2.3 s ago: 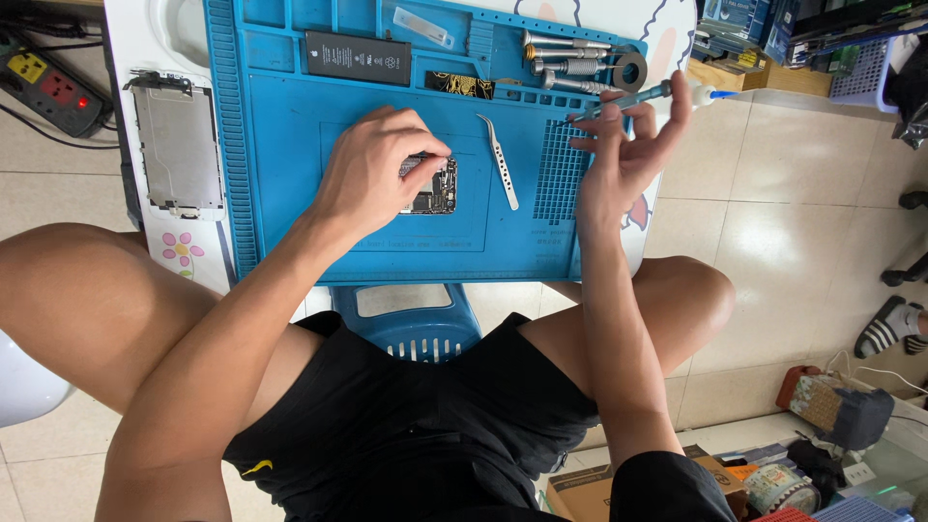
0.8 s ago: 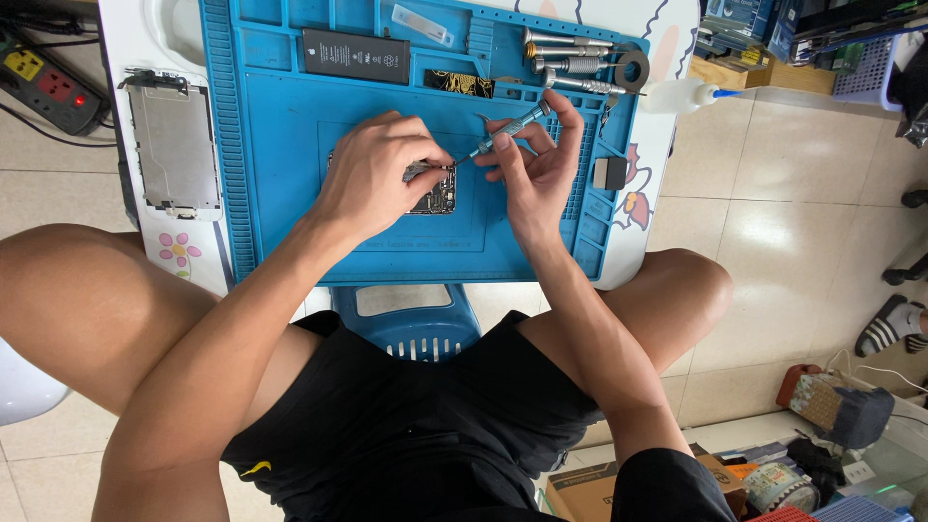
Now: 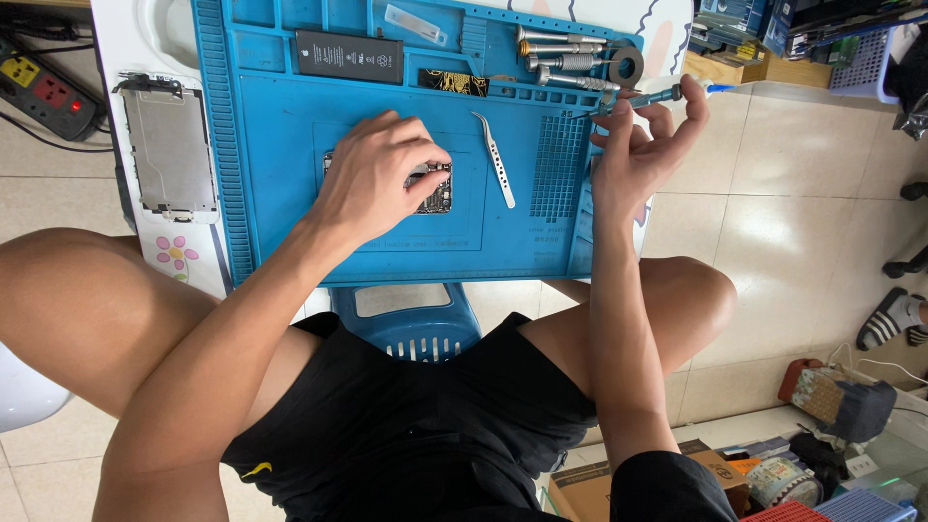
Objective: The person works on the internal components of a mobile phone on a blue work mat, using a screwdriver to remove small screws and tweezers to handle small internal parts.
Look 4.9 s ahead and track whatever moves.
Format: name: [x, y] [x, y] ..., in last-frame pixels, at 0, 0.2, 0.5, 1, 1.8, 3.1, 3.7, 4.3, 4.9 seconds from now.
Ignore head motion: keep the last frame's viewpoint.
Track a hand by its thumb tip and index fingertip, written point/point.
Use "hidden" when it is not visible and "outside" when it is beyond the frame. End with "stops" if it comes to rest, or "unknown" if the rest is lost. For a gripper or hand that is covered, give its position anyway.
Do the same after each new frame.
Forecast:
light blue precision screwdriver: [632, 103] [633, 100] [629, 100] [635, 101] [557, 123] [483, 167] [479, 172] stops
left hand: [448, 175]/[444, 160] [447, 175]/[443, 162] [448, 176]/[445, 163] [448, 180]/[446, 163] [464, 179]/[460, 149] [445, 154]/[446, 163] [489, 185]/[481, 184] [466, 178]/[456, 176] [455, 195]/[439, 204]
right hand: [626, 103]/[680, 85] [623, 101]/[679, 82] [622, 100]/[676, 82] [622, 100]/[673, 82] [557, 128]/[609, 87] [461, 161]/[461, 135] [494, 159]/[437, 146] [471, 181]/[445, 190] [452, 203]/[439, 195]

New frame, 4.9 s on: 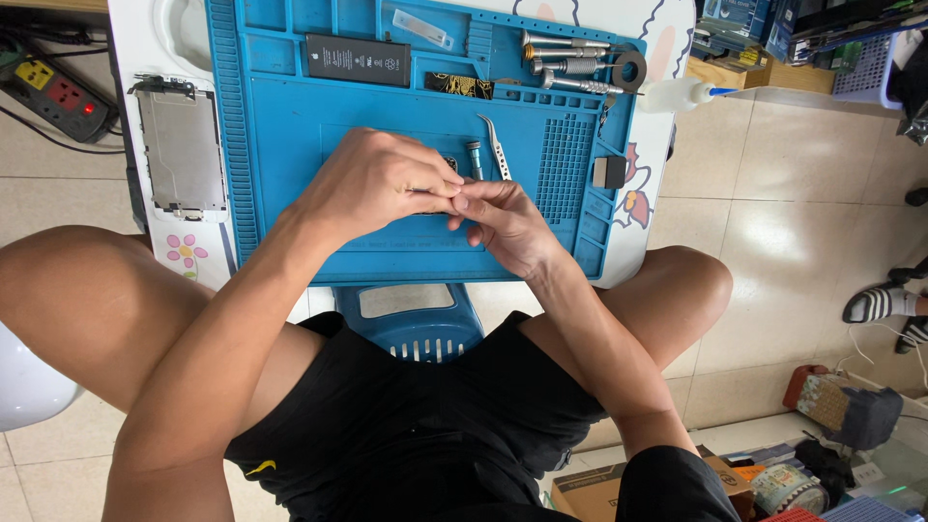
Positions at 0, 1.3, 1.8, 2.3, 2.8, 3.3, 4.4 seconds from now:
left hand: [460, 195]/[444, 204] [445, 161]/[447, 161] stops
right hand: [456, 204]/[443, 196] [590, 119]/[584, 123] [582, 117]/[580, 118] [585, 118]/[579, 115] [588, 120]/[582, 117] [594, 112]/[582, 108] [503, 170]/[514, 170]

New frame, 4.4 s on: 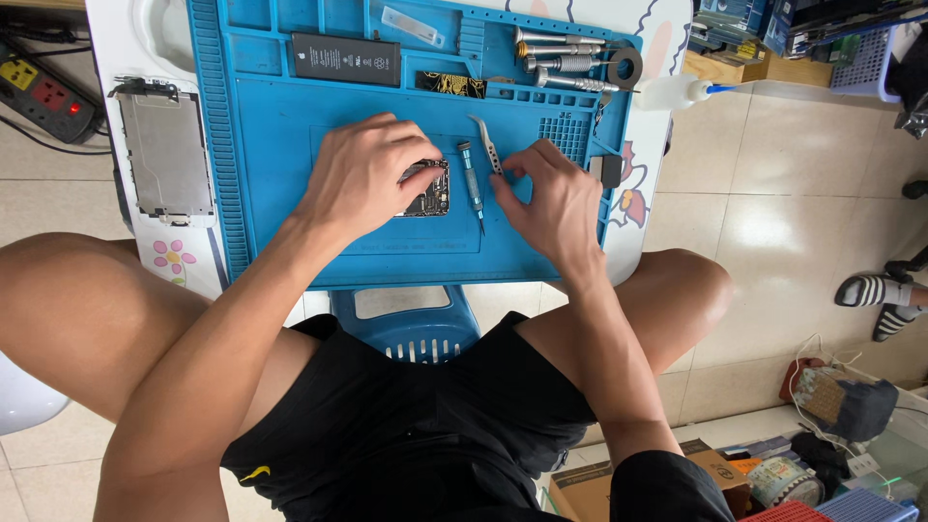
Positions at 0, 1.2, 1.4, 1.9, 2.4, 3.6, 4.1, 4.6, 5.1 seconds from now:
curved metal tweezers: [494, 160] [541, 178] [594, 146] [620, 136] [608, 132] [603, 124] stops
left hand: [439, 165]/[434, 164] [468, 173]/[472, 148] [442, 150]/[445, 139] [430, 153]/[429, 142] stops
right hand: [497, 170]/[508, 170] [523, 170]/[516, 152] [571, 138]/[574, 120] [588, 126]/[588, 116] [580, 130]/[580, 121] [577, 125]/[575, 118] stops

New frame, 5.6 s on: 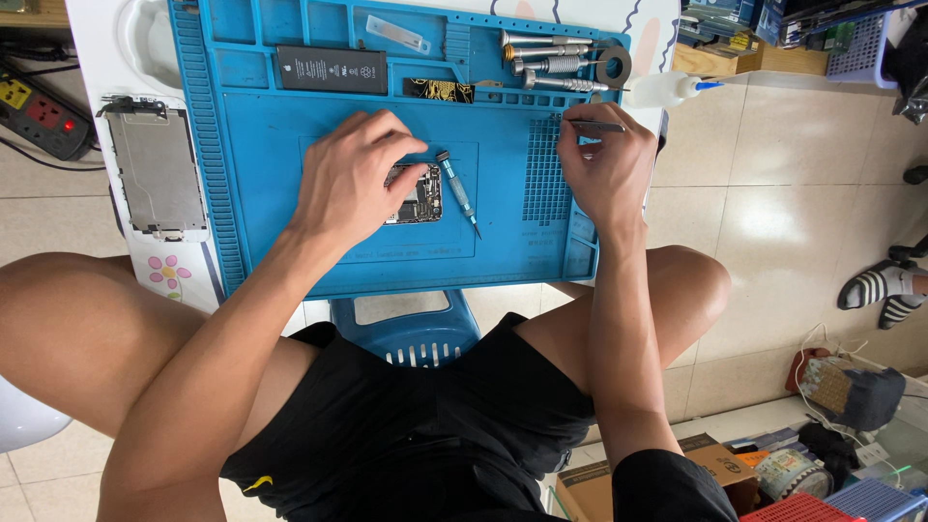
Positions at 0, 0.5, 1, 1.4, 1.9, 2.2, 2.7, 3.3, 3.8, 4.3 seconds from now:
curved metal tweezers: [592, 123] [611, 123] [598, 125] [605, 126] [604, 125] [592, 125] [592, 124] [592, 124] [603, 125] [591, 124]

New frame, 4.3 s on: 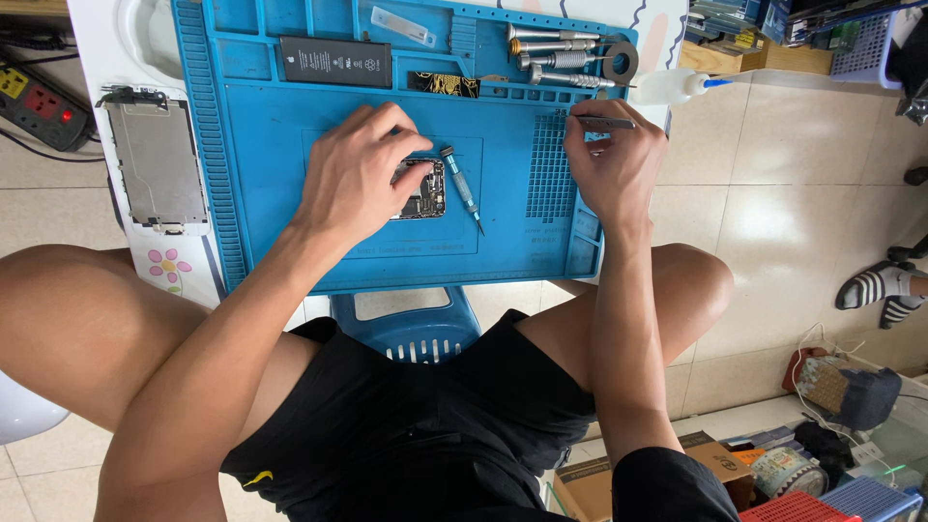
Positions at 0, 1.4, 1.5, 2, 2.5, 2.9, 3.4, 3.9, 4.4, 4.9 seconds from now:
curved metal tweezers: [597, 120] [601, 122] [598, 121] [596, 119] [595, 120] [605, 121] [601, 119] [601, 140] [514, 173] [508, 156]
left hand: [427, 165]/[424, 156] [428, 164]/[425, 155] [427, 165]/[424, 156] [427, 163]/[424, 156] [427, 163]/[424, 156] [428, 164]/[424, 155] [427, 164]/[424, 155] [427, 166]/[424, 159] [409, 157]/[409, 163] [409, 154]/[407, 166]
right hand: [574, 119]/[572, 112] [578, 119]/[575, 115] [576, 119]/[573, 115] [575, 119]/[572, 113] [576, 118]/[572, 111] [584, 118]/[579, 114] [581, 117]/[578, 113] [578, 118]/[576, 111] [488, 198]/[501, 153] [464, 199]/[478, 191]

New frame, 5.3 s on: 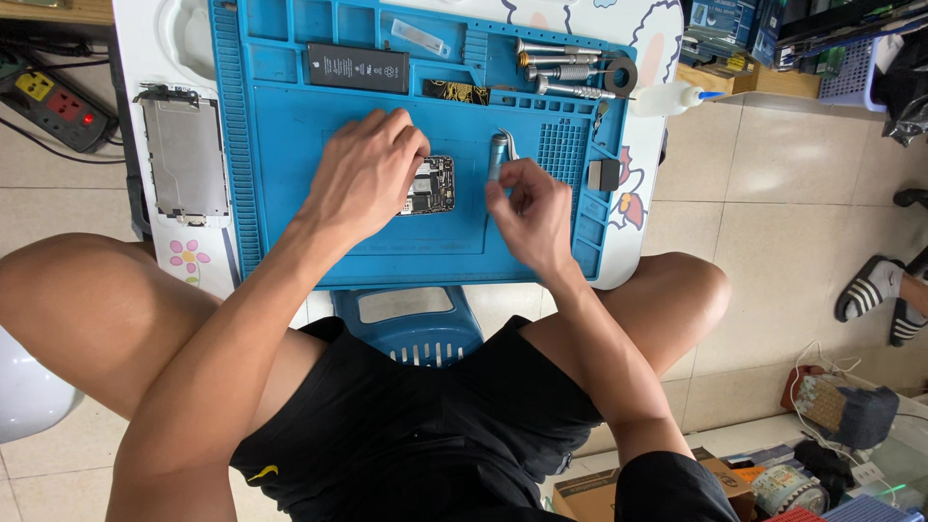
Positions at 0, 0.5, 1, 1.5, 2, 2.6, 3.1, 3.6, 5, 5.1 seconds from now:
light blue precision screwdriver: [494, 168] [492, 181] [470, 187] [463, 185] [475, 182] [611, 138] [573, 81] stops
curved metal tweezers: [513, 155] [513, 155] [517, 170] [493, 185] [494, 196] [620, 145] [604, 76] [685, 71] [519, 186] [513, 196]
left hand: [417, 156]/[414, 163] [418, 156]/[416, 160] [430, 209]/[426, 157] [427, 227]/[423, 160] stops
right hand: [493, 183]/[493, 189] [493, 186]/[501, 189] [509, 163]/[518, 162] [460, 200]/[483, 188] [474, 203]/[487, 207] [585, 133]/[596, 112] [598, 76]/[607, 65] [672, 99]/[686, 58] [508, 177]/[491, 162] [490, 178]/[486, 172]

